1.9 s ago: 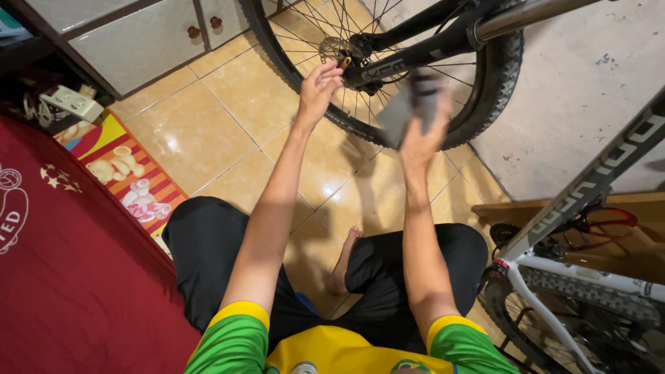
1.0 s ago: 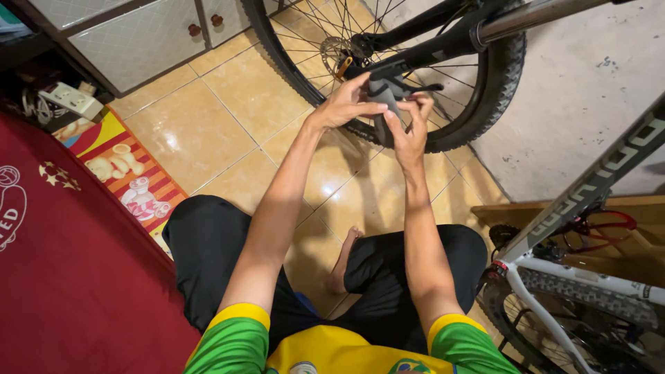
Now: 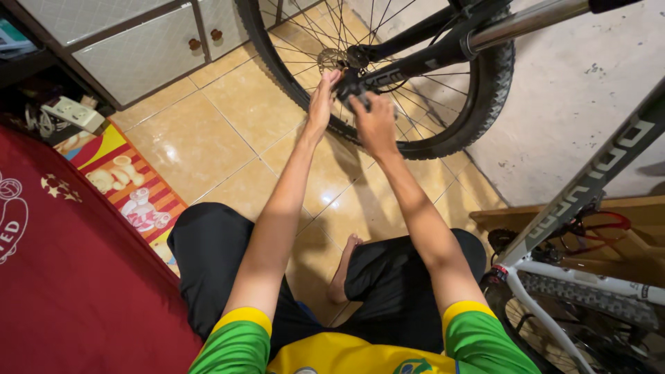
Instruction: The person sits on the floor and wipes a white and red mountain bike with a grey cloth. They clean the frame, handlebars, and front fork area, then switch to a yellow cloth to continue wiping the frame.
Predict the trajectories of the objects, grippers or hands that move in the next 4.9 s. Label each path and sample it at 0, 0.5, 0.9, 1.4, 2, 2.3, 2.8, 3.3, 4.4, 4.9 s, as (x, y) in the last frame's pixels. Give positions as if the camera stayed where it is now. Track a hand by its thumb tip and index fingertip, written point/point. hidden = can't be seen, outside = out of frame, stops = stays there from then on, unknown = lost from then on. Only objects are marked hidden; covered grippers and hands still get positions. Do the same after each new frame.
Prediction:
grey and black cloth: (355, 93) (354, 92) (420, 75) (407, 83) (425, 62) (437, 51) (416, 64) (447, 54) (362, 91) (395, 69)
right hand: (360, 114)/(352, 97) (362, 109)/(354, 96) (410, 100)/(429, 87) (399, 97)/(426, 85) (413, 85)/(436, 56) (422, 80)/(448, 35) (405, 88)/(427, 49) (429, 85)/(462, 44) (372, 108)/(369, 80) (389, 90)/(409, 63)

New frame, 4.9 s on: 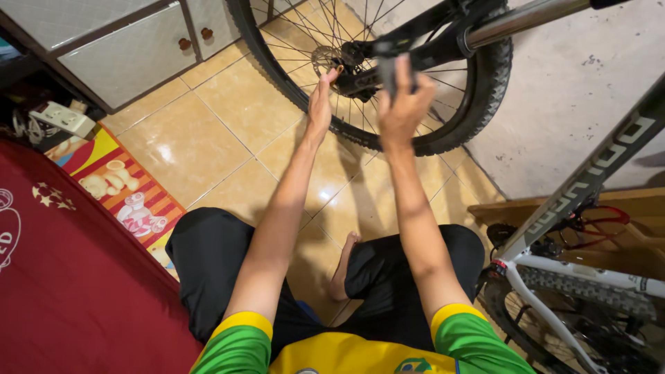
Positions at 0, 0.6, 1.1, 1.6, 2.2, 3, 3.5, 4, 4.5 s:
grey and black cloth: (392, 65) (386, 73) (400, 71) (416, 65) (404, 67) (405, 70) (416, 71) (364, 94) (355, 98)
right hand: (387, 87)/(406, 58) (380, 98)/(397, 67) (391, 100)/(409, 71) (402, 92)/(426, 66) (397, 92)/(411, 64) (402, 94)/(416, 65) (406, 93)/(422, 68) (370, 114)/(370, 84) (363, 116)/(360, 87)

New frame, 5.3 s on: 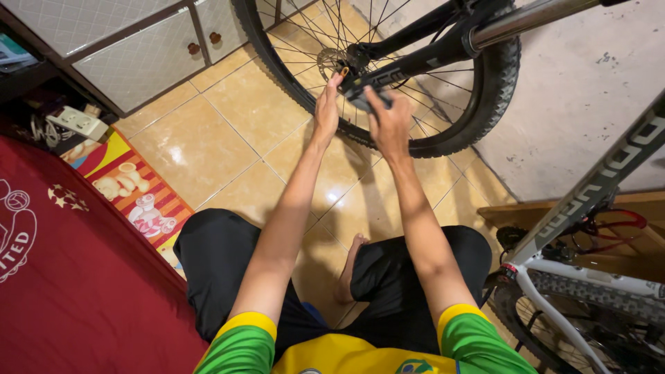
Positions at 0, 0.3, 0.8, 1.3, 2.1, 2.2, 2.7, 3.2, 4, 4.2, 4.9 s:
grey and black cloth: (367, 98) (445, 79) (424, 93) (378, 114) (411, 101) (398, 102) (404, 102) (399, 103) (409, 84) (369, 97) (368, 103)
right hand: (372, 113)/(370, 87) (440, 91)/(474, 78) (435, 88)/(462, 82) (382, 105)/(400, 91) (412, 96)/(437, 84) (402, 93)/(427, 83) (403, 101)/(429, 90) (397, 103)/(427, 92) (398, 104)/(413, 83) (368, 117)/(369, 92) (371, 117)/(368, 93)

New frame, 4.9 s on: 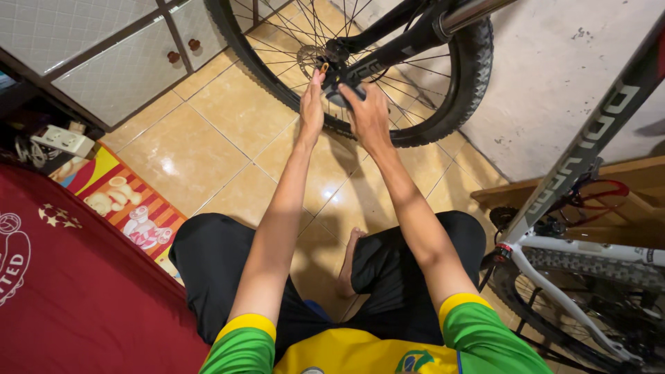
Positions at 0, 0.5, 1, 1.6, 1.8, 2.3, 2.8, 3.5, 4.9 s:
grey and black cloth: (345, 93) (342, 85) (392, 68) (368, 99) (389, 87) (380, 93) (354, 105) (373, 99) (360, 104)
right hand: (351, 107)/(343, 83) (349, 101)/(342, 77) (388, 88)/(400, 65) (371, 96)/(392, 80) (395, 84)/(420, 75) (385, 88)/(410, 78) (362, 97)/(382, 88) (380, 92)/(399, 85) (360, 103)/(383, 99)

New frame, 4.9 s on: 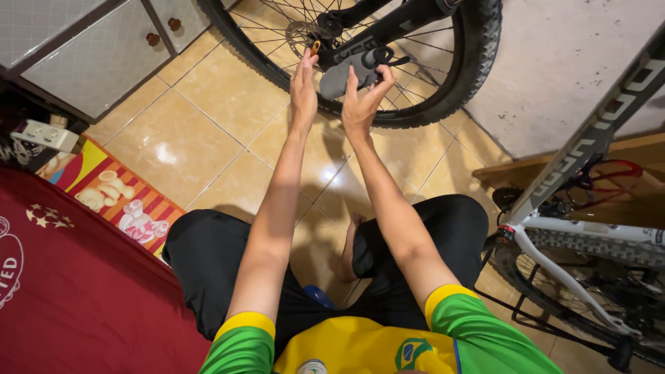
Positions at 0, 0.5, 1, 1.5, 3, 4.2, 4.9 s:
grey and black cloth: (351, 75) (360, 67) (330, 69) (328, 61) (381, 20) outside (366, 33)
left hand: (305, 61)/(307, 48) (303, 57)/(308, 44) (299, 55)/(311, 46) (301, 54)/(311, 45) (303, 48)/(305, 39) (303, 45)/(304, 36) (304, 43)/(306, 33)
right hand: (351, 74)/(375, 68) (355, 74)/(376, 60) (336, 90)/(333, 67) (330, 79)/(321, 52) (376, 44)/(380, 8) (441, 21)/outside (360, 49)/(356, 27)

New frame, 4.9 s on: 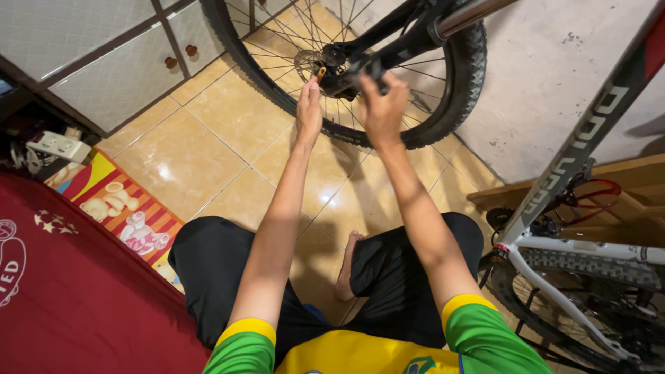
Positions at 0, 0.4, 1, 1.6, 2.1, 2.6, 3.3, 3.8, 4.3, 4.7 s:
grey and black cloth: (370, 77) (412, 61) (392, 83) (388, 88) (366, 99) (365, 99) (358, 103) (509, 144) (546, 185) (599, 174)
left hand: (313, 82)/(316, 74) (312, 85)/(314, 78) (313, 85)/(315, 78) (335, 88)/(332, 75) (346, 87)/(340, 73) (344, 86)/(342, 74) (357, 96)/(347, 87) (464, 154)/(466, 141) (531, 168)/(528, 150) (562, 194)/(573, 173)
right hand: (364, 90)/(362, 71) (399, 80)/(410, 58) (385, 93)/(396, 74) (399, 79)/(424, 69) (368, 90)/(386, 75) (365, 92)/(383, 77) (357, 104)/(367, 88) (491, 161)/(521, 144) (522, 197)/(552, 184) (564, 187)/(602, 179)

